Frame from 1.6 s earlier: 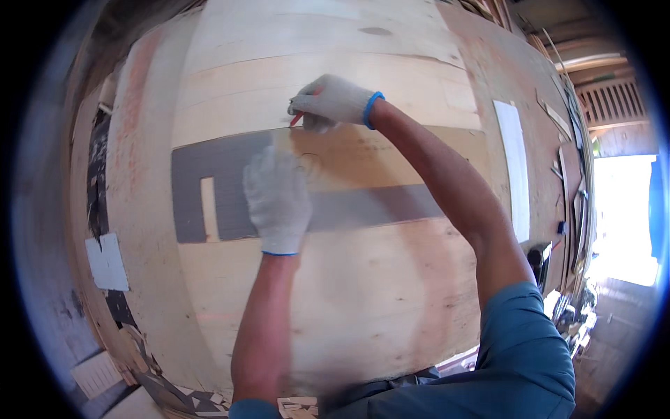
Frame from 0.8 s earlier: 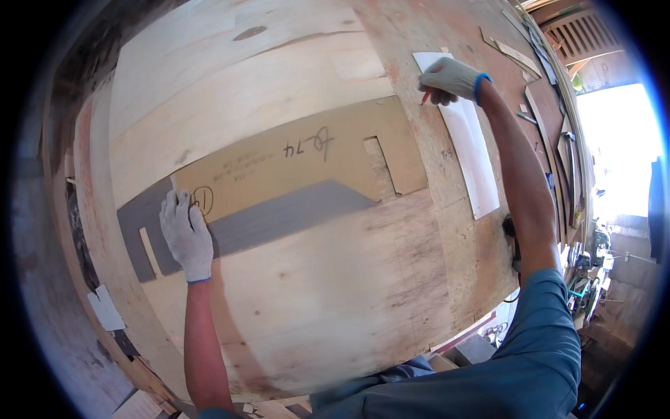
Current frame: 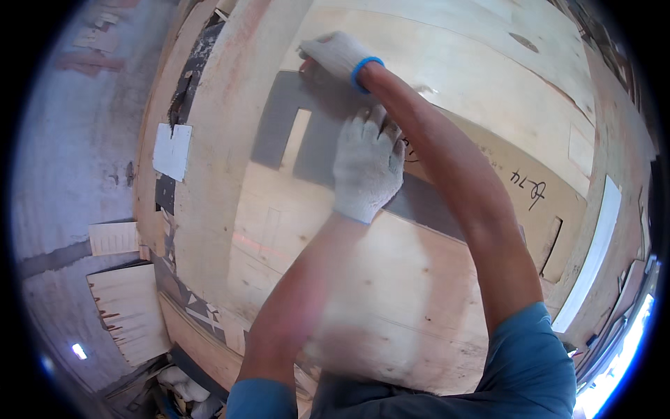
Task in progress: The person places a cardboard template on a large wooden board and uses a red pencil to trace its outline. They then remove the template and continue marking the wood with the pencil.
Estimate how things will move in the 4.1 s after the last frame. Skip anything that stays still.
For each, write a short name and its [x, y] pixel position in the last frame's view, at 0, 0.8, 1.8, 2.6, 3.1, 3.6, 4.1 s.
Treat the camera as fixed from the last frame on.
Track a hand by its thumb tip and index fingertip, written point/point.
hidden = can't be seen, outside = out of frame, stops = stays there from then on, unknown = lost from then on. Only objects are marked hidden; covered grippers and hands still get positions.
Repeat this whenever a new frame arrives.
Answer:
red pencil: [305, 67] [607, 229] [547, 250] [555, 246] [533, 287] [549, 267] [553, 240]
left hand: [397, 142]/[391, 121] [377, 136]/[377, 116] [511, 207]/[524, 184] stops
right hand: [299, 49]/[302, 64] [612, 223]/[603, 219] [549, 243]/[542, 238] [559, 231]/[559, 226] [539, 272]/[540, 266] [554, 257]/[551, 247] [557, 227]/[553, 221]

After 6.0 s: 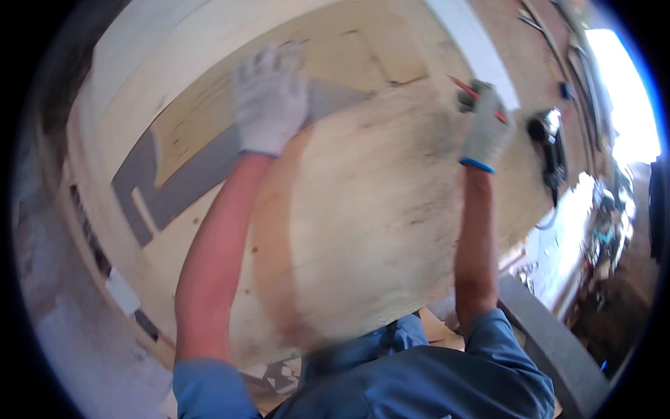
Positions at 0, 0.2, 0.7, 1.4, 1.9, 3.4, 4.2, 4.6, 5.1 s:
red pencil: [477, 98] [425, 132] [302, 200] [158, 245] [153, 245] [345, 120] [436, 92] [332, 124] [177, 217]
left hand: [301, 72]/[298, 47] [327, 70]/[317, 48] [170, 154]/[169, 141] [157, 163]/[165, 147] [158, 168]/[162, 154] [176, 151]/[168, 126] [180, 150]/[170, 128] stops
right hand: [484, 88]/[470, 87] [444, 120]/[422, 116] [310, 187]/[295, 188] [152, 239]/[154, 238] [146, 240]/[147, 238] [339, 102]/[334, 114] [453, 77]/[437, 83] [334, 107]/[324, 115] [171, 205]/[174, 214]

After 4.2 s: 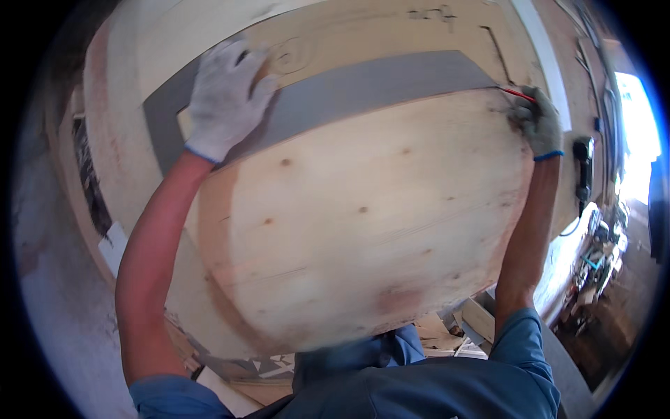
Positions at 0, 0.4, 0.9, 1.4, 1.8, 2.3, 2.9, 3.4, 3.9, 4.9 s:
red pencil: [521, 96] [469, 97] [252, 160] [524, 99] [345, 114] [212, 127] [232, 217] [206, 152] [235, 229] [206, 130]
left hand: [267, 78]/[261, 49] [274, 76]/[266, 49] [275, 73]/[271, 48] [266, 75]/[265, 50] [236, 72]/[246, 52] [188, 30]/[214, 20] [220, 41]/[232, 34] [202, 37]/[214, 36] [202, 33]/[220, 28] [185, 23]/[224, 15]
right hand: [537, 89]/[523, 90] [480, 84]/[459, 87] [248, 142]/[245, 156] [534, 90]/[523, 89] [342, 100]/[326, 102] [191, 127]/[193, 116] [221, 202]/[208, 189] [192, 141]/[192, 132] [226, 213]/[215, 194] [183, 123]/[184, 113]

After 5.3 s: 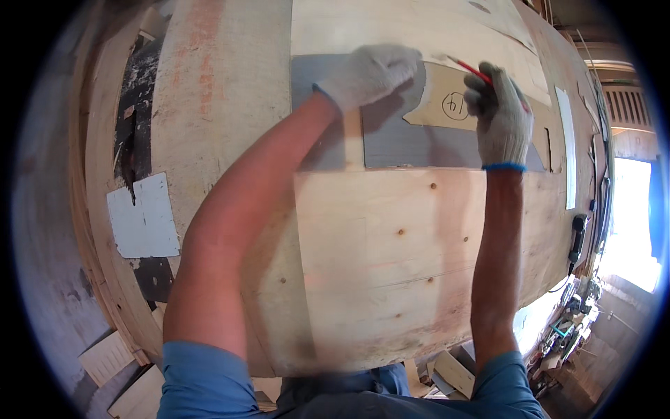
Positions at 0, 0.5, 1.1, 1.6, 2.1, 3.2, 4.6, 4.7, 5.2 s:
tan and gray cardboard template: [461, 120] [461, 120] [461, 120] [461, 120] [464, 119] [452, 112] [482, 236] [486, 239] [581, 201]
red pencil: [484, 78] [302, 44] [448, 60] [558, 116] [553, 155] [554, 150] [556, 276] [556, 280] hidden
left hand: [412, 71]/[412, 62] [431, 101]/[428, 87] [413, 105]/[421, 85] [398, 105]/[408, 85] [360, 72]/[344, 51] [263, 103]/[253, 109] [361, 232]/[343, 207] [360, 243]/[342, 220] [440, 320]/[439, 312]
right hand: [493, 70]/[477, 67] [309, 12]/[307, 30] [447, 41]/[448, 57] [561, 102]/[560, 113] [549, 148]/[545, 146] [548, 145]/[541, 150] [551, 269]/[545, 267] [551, 277]/[546, 274] [596, 294]/[589, 287]

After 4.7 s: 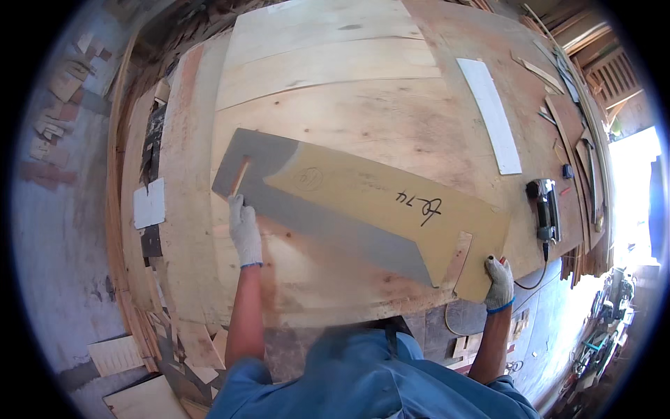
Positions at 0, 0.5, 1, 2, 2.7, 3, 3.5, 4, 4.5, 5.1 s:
tan and gray cardboard template: [358, 207] [494, 148] [537, 153] stops
red pencil: [504, 260] hidden hidden hidden hidden hidden hidden [447, 267] [443, 240] [425, 249]
large plywood sheet: [340, 128] [340, 128] [340, 128] [337, 151] [330, 139] [315, 164] [292, 214] [293, 216] [295, 218] [288, 230]
left hand: [250, 210]/[244, 198] [370, 312]/[372, 306] [396, 312]/[402, 317] [444, 301]/[450, 298] [431, 285]/[435, 272] [401, 318]/[400, 307] [305, 388]/[306, 379] [302, 394]/[305, 381] [304, 393]/[307, 384] [266, 413]/[269, 404]
right hand: [493, 256]/[487, 255] [572, 267]/[560, 260] [522, 232]/[513, 236] [484, 240]/[480, 249] [478, 235]/[480, 249] [446, 281]/[453, 290] [414, 330]/[419, 331] [444, 230]/[438, 240] [438, 202]/[430, 213] [418, 201]/[417, 214]

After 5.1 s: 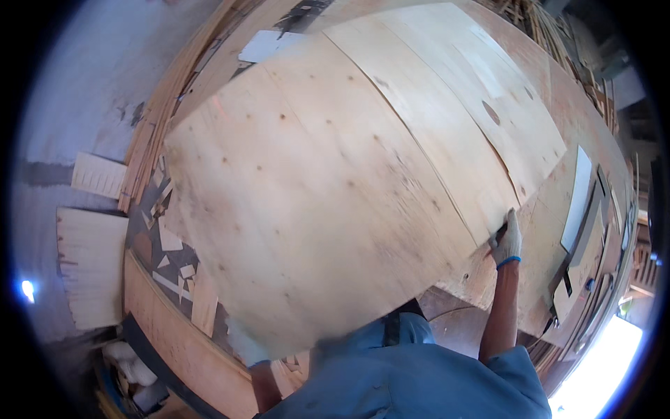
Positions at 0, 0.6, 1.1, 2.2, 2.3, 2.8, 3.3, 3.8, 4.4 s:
red pencil: [491, 251] [380, 303] [381, 310] [386, 341] [387, 341] hidden hidden hidden hidden
large plywood sheet: [366, 162] [332, 171] [341, 171] [349, 173] [348, 168] [355, 126] [360, 148] [362, 125] [344, 103]
left hand: [235, 315]/[241, 308] [168, 237]/[175, 238] [197, 257]/[211, 252] [207, 237]/[221, 233] [205, 232]/[219, 227] [214, 133]/[226, 127] [234, 187]/[246, 185] [238, 138]/[253, 149] [236, 135]/[247, 140]
right hand: [511, 211]/[504, 221] [401, 266]/[395, 276] [407, 285]/[394, 285] [427, 327]/[413, 326] [428, 326]/[414, 324] [433, 290]/[435, 284] [443, 317]/[430, 319] [458, 295]/[454, 287] [517, 309]/[495, 316]

